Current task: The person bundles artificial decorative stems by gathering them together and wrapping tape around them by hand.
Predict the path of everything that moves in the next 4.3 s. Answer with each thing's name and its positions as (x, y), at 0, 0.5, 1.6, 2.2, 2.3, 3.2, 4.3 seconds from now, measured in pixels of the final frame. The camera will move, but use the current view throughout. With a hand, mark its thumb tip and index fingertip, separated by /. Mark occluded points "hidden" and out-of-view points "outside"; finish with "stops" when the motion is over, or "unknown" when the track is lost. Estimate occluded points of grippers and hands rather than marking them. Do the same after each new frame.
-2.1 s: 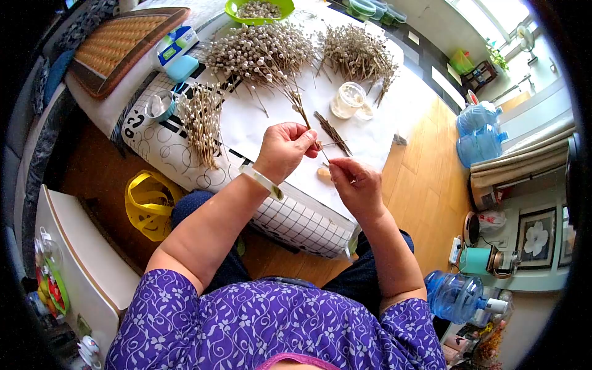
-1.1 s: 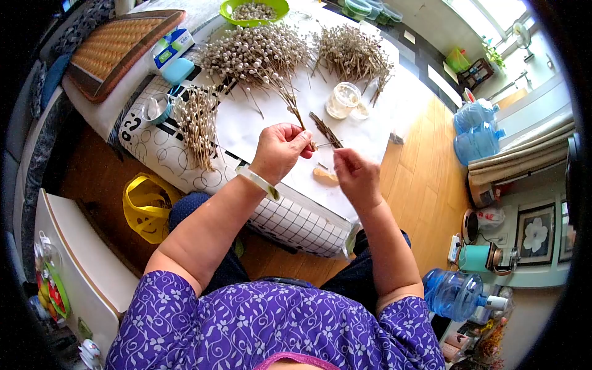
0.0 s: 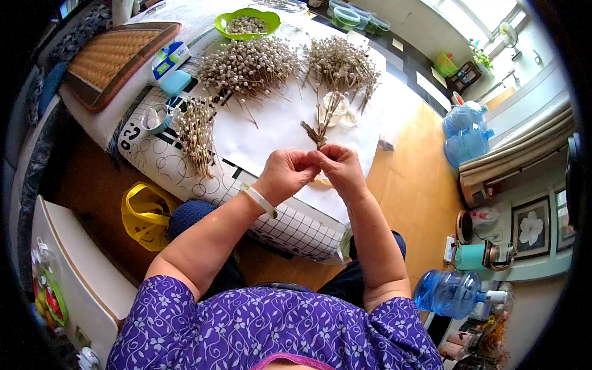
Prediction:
bundle of white-bud stems: (324, 120) (342, 122) (350, 125) (353, 123) (353, 122) (348, 122) (346, 124)
left hand: (320, 165)/(317, 170) (327, 170)/(329, 173) (326, 171)/(325, 174) (325, 176)/(323, 181) (327, 176)/(325, 181) (329, 177)/(328, 180) (326, 165)/(329, 170)
right hand: (313, 153)/(313, 159) (331, 148)/(324, 156) (332, 153)/(325, 160) (335, 150)/(331, 157) (338, 149)/(333, 157) (331, 157)/(327, 158) (330, 152)/(322, 157)

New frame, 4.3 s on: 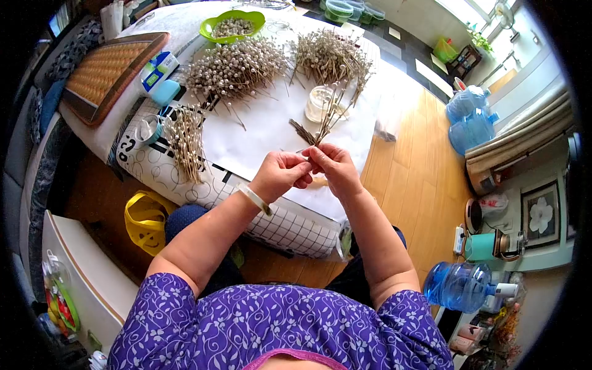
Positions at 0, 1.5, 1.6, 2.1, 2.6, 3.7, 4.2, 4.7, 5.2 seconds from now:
bundle of white-bud stems: (328, 118) (317, 39) (322, 38) hidden hidden hidden hidden hidden hidden
left hand: (310, 163)/(315, 168) (309, 172)/(312, 177) (309, 172)/(311, 176) (306, 175)/(308, 178) (286, 156)/(288, 166) (233, 189)/(230, 175) (249, 195)/(247, 182) (240, 190)/(237, 175) (234, 187)/(229, 162)
right hand: (313, 150)/(306, 155) (315, 52)/(316, 59) (318, 45)/(324, 53) (333, 136)/(330, 139) (301, 161)/(301, 177) (239, 167)/(244, 166) (213, 145)/(221, 144) (190, 115)/(194, 118) (191, 97)/(197, 97)

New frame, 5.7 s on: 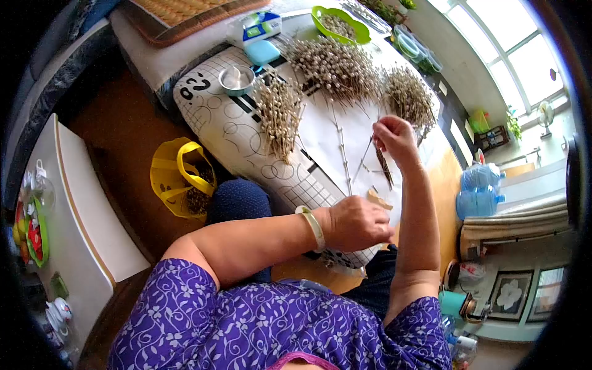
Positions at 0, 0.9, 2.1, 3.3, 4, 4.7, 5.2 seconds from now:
sprig of thin white-bud stems: (341, 146) (347, 161) (385, 157) (419, 166) (425, 163) (406, 133) (391, 107)
left hand: (386, 242)/(385, 232) (363, 249)/(361, 247) (374, 202)/(370, 197) (392, 198)/(391, 198) (394, 192)/(394, 194) (384, 165)/(386, 165) (376, 147)/(376, 151)
right hand: (375, 124)/(375, 130) (354, 155)/(356, 161) (371, 189)/(370, 191) (399, 194)/(396, 197) (395, 186)/(395, 189) (337, 85)/(340, 86) (393, 140)/(391, 139)

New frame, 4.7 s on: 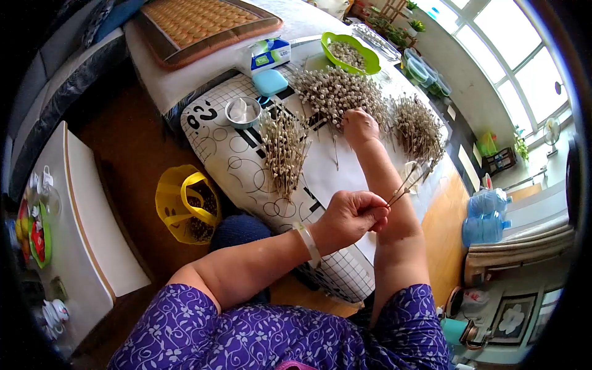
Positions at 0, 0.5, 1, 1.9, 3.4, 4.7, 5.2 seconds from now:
thin glue applicator stick: hidden hidden hidden hidden (421, 190) (415, 171) (422, 173)
sprig of thin white-bud stems: (409, 183) (394, 151) (416, 195) (425, 198) (411, 184) (413, 169) (408, 173)
left hand: (385, 213)/(387, 212) (378, 193)/(378, 195) (395, 221)/(393, 222) (396, 228)/(395, 227) (393, 212)/(391, 213) (394, 202)/(393, 205) (396, 202)/(394, 205)
right hand: (344, 119)/(347, 120) (397, 183)/(395, 182) (403, 221)/(401, 219) (411, 221)/(408, 221) (419, 201)/(421, 200) (422, 168)/(421, 169) (435, 173)/(431, 169)

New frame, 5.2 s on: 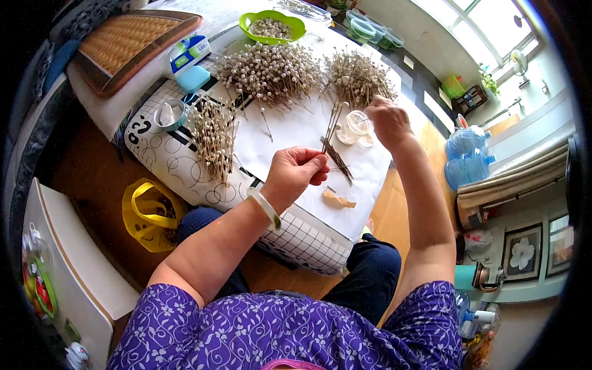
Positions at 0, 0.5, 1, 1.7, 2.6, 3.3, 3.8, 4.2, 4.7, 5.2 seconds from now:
thin glue applicator stick: (363, 120) (337, 170) (334, 170) (330, 169) hidden hidden hidden hidden hidden hidden
sprig of thin white-bud stems: (332, 122) (333, 125) (330, 119) (325, 117) (359, 144) (378, 152) (377, 152) (371, 152) (364, 164) (367, 180)
left hand: (326, 157)/(327, 160) (328, 161)/(329, 163) (328, 156)/(329, 157) (327, 154)/(331, 153) (340, 178)/(343, 176) (345, 190)/(347, 194) (343, 189)/(345, 191) (334, 187)/(337, 191) (341, 192)/(341, 196) (349, 212)/(349, 215)
right hand: (378, 117)/(372, 114) (346, 171)/(346, 169) (341, 178)/(341, 176) (335, 176)/(336, 176) (354, 168)/(347, 162) (355, 180)/(353, 183) (349, 179)/(350, 181) (343, 177)/(343, 183) (406, 204)/(395, 207) (333, 245)/(339, 242)

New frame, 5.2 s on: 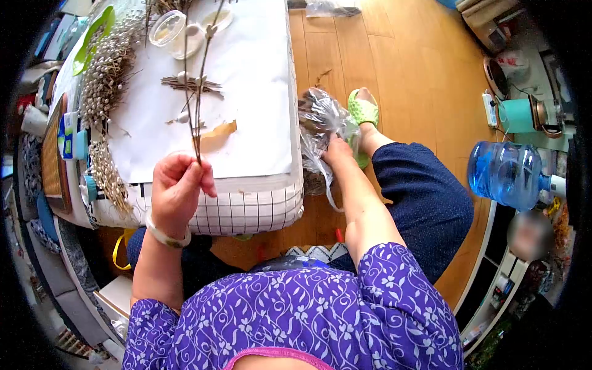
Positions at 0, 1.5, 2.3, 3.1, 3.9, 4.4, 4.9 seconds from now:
sprig of thin white-bud stems: (194, 92) (102, 173) (89, 179) (121, 149) (80, 124) (108, 82) (106, 82)
long strip of brown tape: hidden (193, 271) (159, 234) (179, 254) (178, 202) (182, 212) (175, 213)
left hand: (198, 162)/(204, 166) (168, 251)/(180, 259) (137, 237)/(151, 246) (130, 222)/(140, 227) (97, 168)/(104, 166) (120, 156)/(130, 154) (121, 156)/(127, 149)
right hand: (325, 150)/(333, 141) (156, 225)/(148, 228) (141, 164)/(130, 173) (136, 228)/(143, 212) (131, 157)/(139, 155) (123, 140)/(128, 142) (120, 146)/(121, 146)

